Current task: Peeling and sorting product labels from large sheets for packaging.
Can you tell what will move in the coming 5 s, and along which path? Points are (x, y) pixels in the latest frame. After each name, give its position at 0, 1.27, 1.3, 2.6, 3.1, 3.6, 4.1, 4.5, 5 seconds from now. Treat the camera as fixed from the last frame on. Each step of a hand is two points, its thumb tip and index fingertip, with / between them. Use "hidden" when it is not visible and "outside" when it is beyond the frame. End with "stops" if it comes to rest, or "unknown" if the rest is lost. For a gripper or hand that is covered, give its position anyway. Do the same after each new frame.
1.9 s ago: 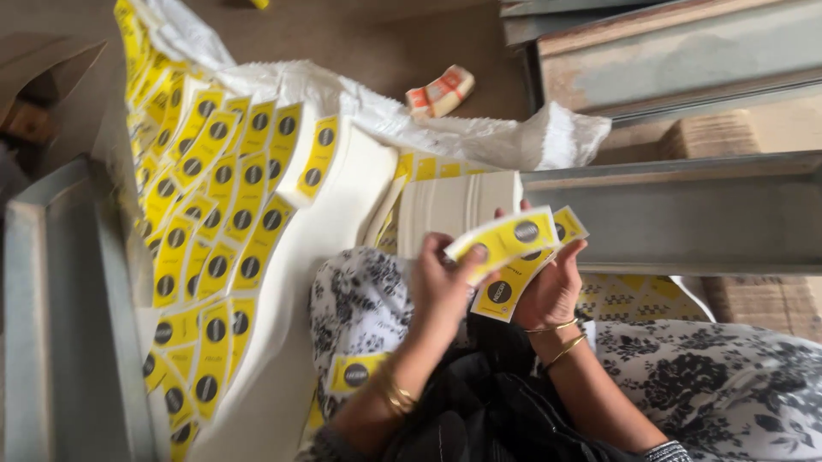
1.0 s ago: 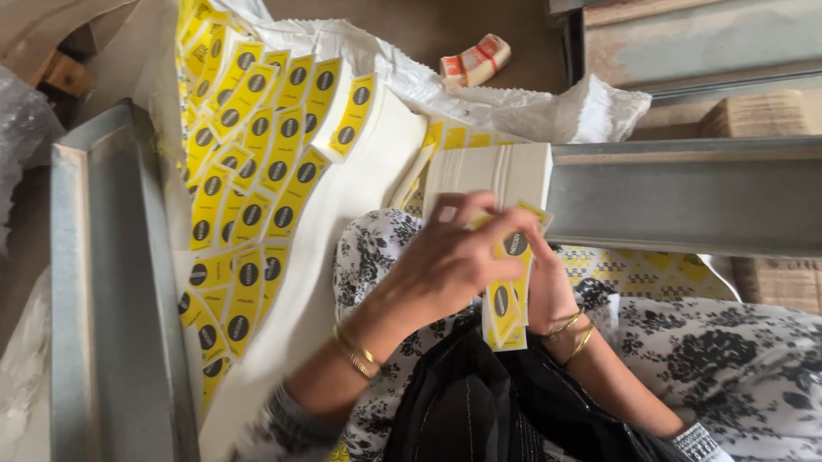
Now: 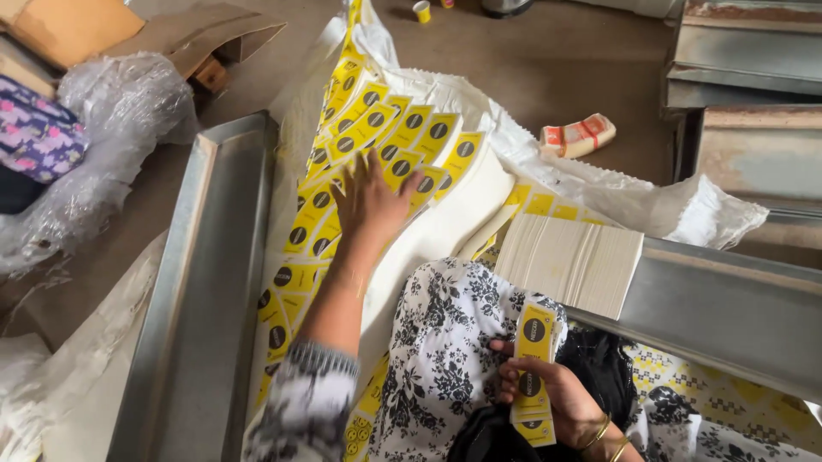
stack of yellow labels: (533, 370) (553, 336) (555, 334) (550, 349) (601, 322) (608, 324) (519, 368) (528, 384) (553, 366)
left hand: (421, 174)/(368, 146) (432, 343)/(434, 317) (434, 339)/(443, 317) (500, 259)/(492, 255) (511, 268)/(501, 247) (546, 343)/(530, 346) (531, 317)/(525, 291) (447, 273)/(421, 237) (453, 264)/(470, 244)
right hand: (512, 362)/(490, 347) (512, 359)/(519, 312) (514, 355)/(523, 310) (535, 329)/(515, 325) (571, 309)/(572, 292) (657, 311)/(595, 272) (504, 376)/(488, 370) (505, 380)/(490, 361) (541, 346)/(516, 333)

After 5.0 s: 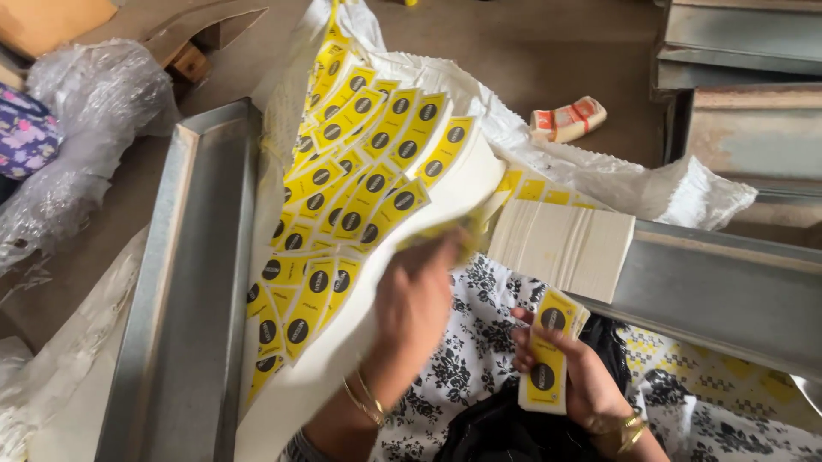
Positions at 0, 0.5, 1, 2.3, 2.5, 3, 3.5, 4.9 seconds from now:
stack of yellow labels: (550, 349) (547, 334) (547, 340) (568, 314) (574, 322) (574, 330) (568, 338) (603, 330)
left hand: (446, 250)/(463, 228) (527, 324)/(528, 303) (523, 316)/(503, 262) (510, 313)/(511, 303) (539, 325)/(532, 311) (414, 183)/(372, 157) (348, 185)/(348, 196) (534, 399)/(540, 373)
right hand: (537, 330)/(511, 317) (556, 311)/(524, 312) (535, 339)/(524, 290) (565, 315)/(548, 284) (615, 300)/(557, 270) (569, 312)/(556, 291) (563, 316)/(552, 297) (568, 346)/(569, 332)

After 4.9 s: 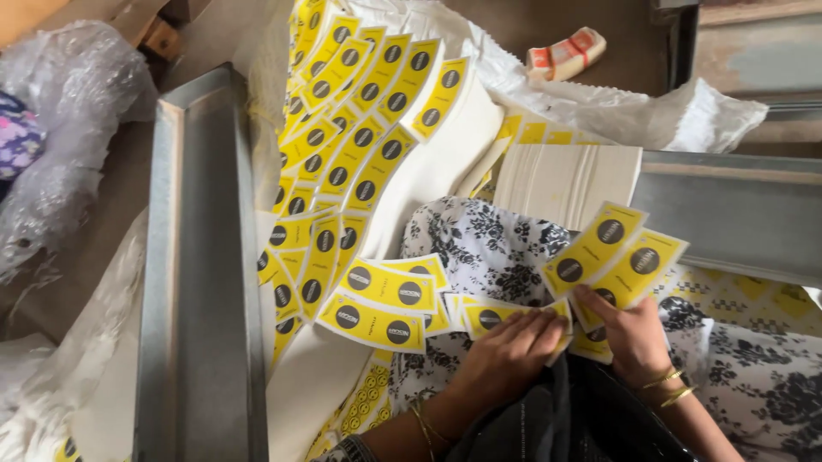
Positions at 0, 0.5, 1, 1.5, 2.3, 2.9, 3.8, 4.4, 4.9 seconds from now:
stack of yellow labels: (616, 272) (597, 270) (609, 265) (651, 273) (654, 275) (706, 289) (682, 279) (710, 285) (658, 289)
left hand: (550, 345)/(555, 319) (383, 288)/(402, 254) (496, 321)/(505, 314) (629, 249)/(619, 236) (641, 230)/(595, 161) (608, 275)/(593, 268) (616, 270)/(620, 258) (550, 298)/(544, 276) (602, 256)/(593, 214)
right hand: (582, 291)/(582, 279) (587, 283)/(584, 276) (595, 279)/(590, 274) (658, 268)/(632, 260) (636, 271)/(621, 263) (690, 264)/(691, 229) (706, 281)/(665, 223) (722, 264)/(708, 224) (656, 263)/(640, 230)

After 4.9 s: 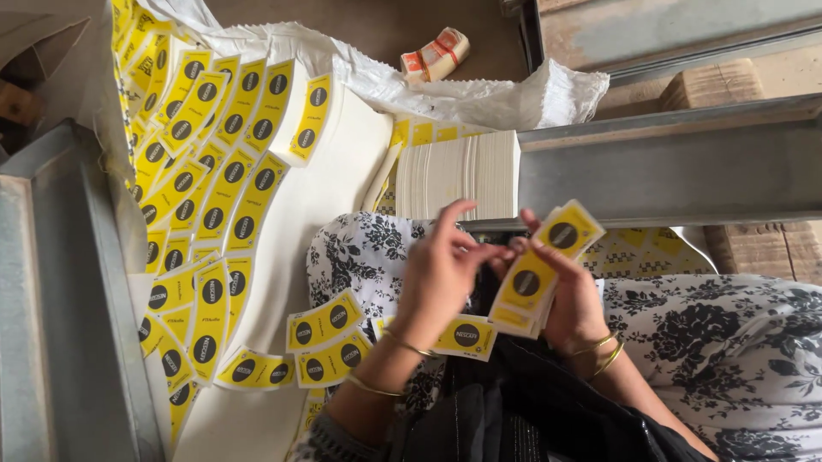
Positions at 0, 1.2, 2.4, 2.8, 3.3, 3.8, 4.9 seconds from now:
stack of yellow labels: (543, 266) (534, 259) (590, 249) (542, 270) (572, 265) (541, 263) (485, 337)
left hand: (492, 246)/(476, 209) (471, 327)/(465, 314) (482, 328)/(460, 334) (445, 253)/(417, 227) (461, 272)/(446, 259) (490, 276)/(504, 292) (451, 299)/(435, 254)
right hand: (533, 243)/(520, 215) (537, 238)/(521, 220) (602, 219)/(595, 198) (575, 239)/(528, 220) (572, 235)/(565, 213) (547, 242)/(514, 234) (469, 323)/(456, 322)

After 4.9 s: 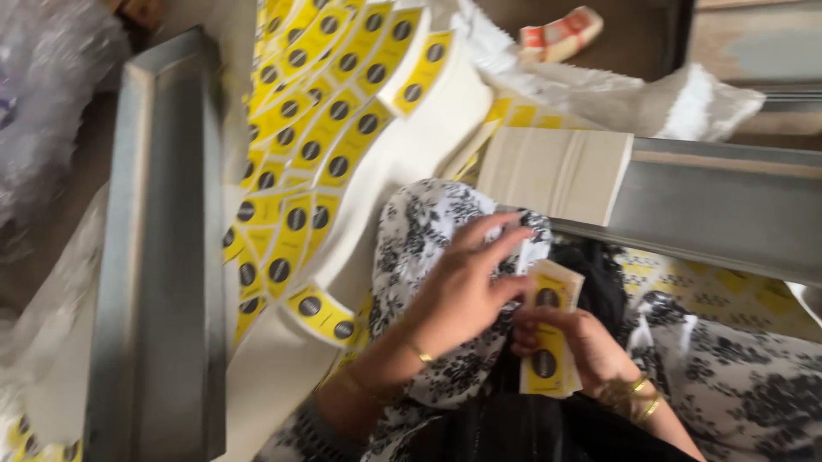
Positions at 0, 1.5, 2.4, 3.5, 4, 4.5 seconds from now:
stack of yellow labels: (548, 330) (573, 320) (549, 331) hidden hidden (598, 264)
yellow label with black circles: (324, 316) (606, 334) hidden hidden hidden hidden
left hand: (533, 283)/(528, 234) (602, 279)/(627, 283) (553, 292)/(563, 243) (330, 18)/(282, 11) (318, 37)/outside (341, 21)/outside
right hand: (536, 311)/(520, 307) (621, 267)/(569, 270) (534, 316)/(517, 307) unknown

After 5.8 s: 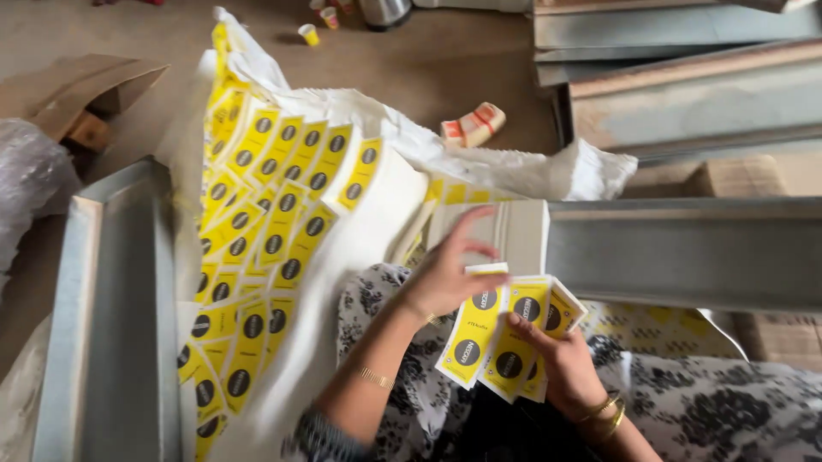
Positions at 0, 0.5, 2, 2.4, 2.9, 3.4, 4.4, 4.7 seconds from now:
stack of yellow labels: (529, 339) (537, 349) (556, 354) (567, 346) (563, 339) (535, 345) (367, 329) (358, 326)
left hand: (510, 307)/(511, 245) (440, 315)/(437, 310) (530, 356)/(530, 345) (391, 252)/(379, 235) (378, 259)/(384, 237) (528, 302)/(537, 288) (359, 339)/(368, 316) (326, 346)/(314, 316)
right hand: (518, 321)/(512, 313) (514, 331)/(518, 331) (590, 307)/(531, 289) (563, 321)/(558, 304) (569, 311)/(550, 297) (529, 325)/(514, 318) (384, 366)/(374, 296) (415, 324)/(396, 304)

